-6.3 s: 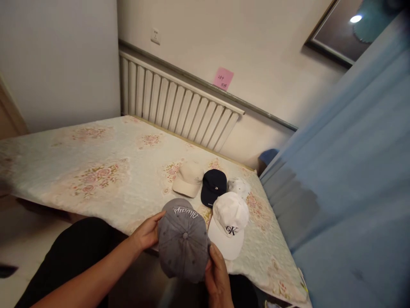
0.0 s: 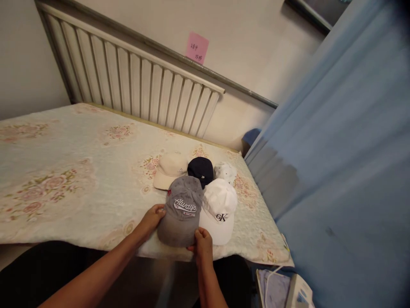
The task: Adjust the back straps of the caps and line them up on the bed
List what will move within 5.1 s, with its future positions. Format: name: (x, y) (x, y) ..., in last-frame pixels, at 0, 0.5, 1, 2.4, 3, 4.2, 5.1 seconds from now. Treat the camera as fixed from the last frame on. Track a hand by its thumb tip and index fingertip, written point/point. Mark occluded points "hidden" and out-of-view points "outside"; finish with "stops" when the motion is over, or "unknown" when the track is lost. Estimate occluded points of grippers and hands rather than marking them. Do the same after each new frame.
gray baseball cap with white lettering: (182, 210) (182, 210) (181, 209) (181, 211) (182, 211) (182, 209) (173, 209)
left hand: (167, 210)/(168, 206) (167, 236)/(166, 211) (165, 228)/(162, 210) (161, 216)/(166, 190) (161, 217)/(167, 191) (166, 203)/(164, 189) (170, 182)/(185, 189)
right hand: (195, 230)/(194, 229) (198, 230)/(197, 225) (196, 233)/(197, 226) (194, 224)/(201, 197) (194, 225)/(201, 199) (197, 218)/(200, 205) (185, 232)/(189, 216)

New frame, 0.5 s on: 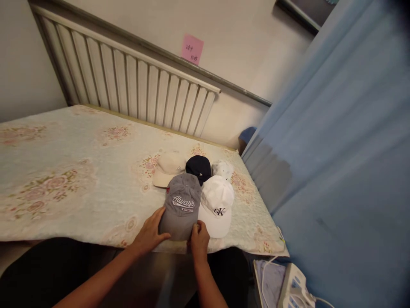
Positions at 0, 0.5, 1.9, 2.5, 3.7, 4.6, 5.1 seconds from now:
gray baseball cap with white lettering: (181, 206) (180, 206) (180, 207) (181, 206) (181, 205) (172, 204) (170, 214)
left hand: (168, 231)/(165, 208) (165, 223)/(161, 207) (161, 211)/(165, 187) (161, 213)/(166, 188) (166, 200)/(163, 187) (169, 179)/(183, 185) (167, 183)/(174, 185)
right hand: (196, 224)/(196, 220) (195, 227)/(196, 220) (192, 218)/(198, 193) (193, 219)/(198, 195) (195, 212)/(198, 201) (184, 226)/(188, 212) (184, 230)/(181, 214)

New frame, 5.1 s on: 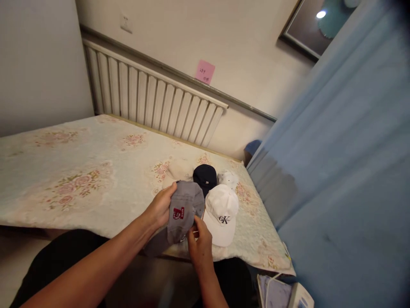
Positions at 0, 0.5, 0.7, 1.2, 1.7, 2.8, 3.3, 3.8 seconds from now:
gray baseball cap with white lettering: (181, 214) (189, 238) (186, 250) (177, 271) (175, 275) (171, 278) stops
left hand: (181, 186)/(186, 188) (197, 209)/(202, 205) (196, 219)/(198, 218) (195, 230)/(193, 234) (191, 232)/(189, 235) (190, 231)/(187, 235) (189, 234)/(186, 238) (188, 235)/(186, 240)
right hand: (193, 231)/(190, 216) (214, 209)/(207, 200) (205, 215)/(195, 208) (197, 231)/(194, 226) (195, 233)/(189, 231) (195, 235)/(189, 226) (196, 229)/(196, 228) (199, 228)/(196, 224)

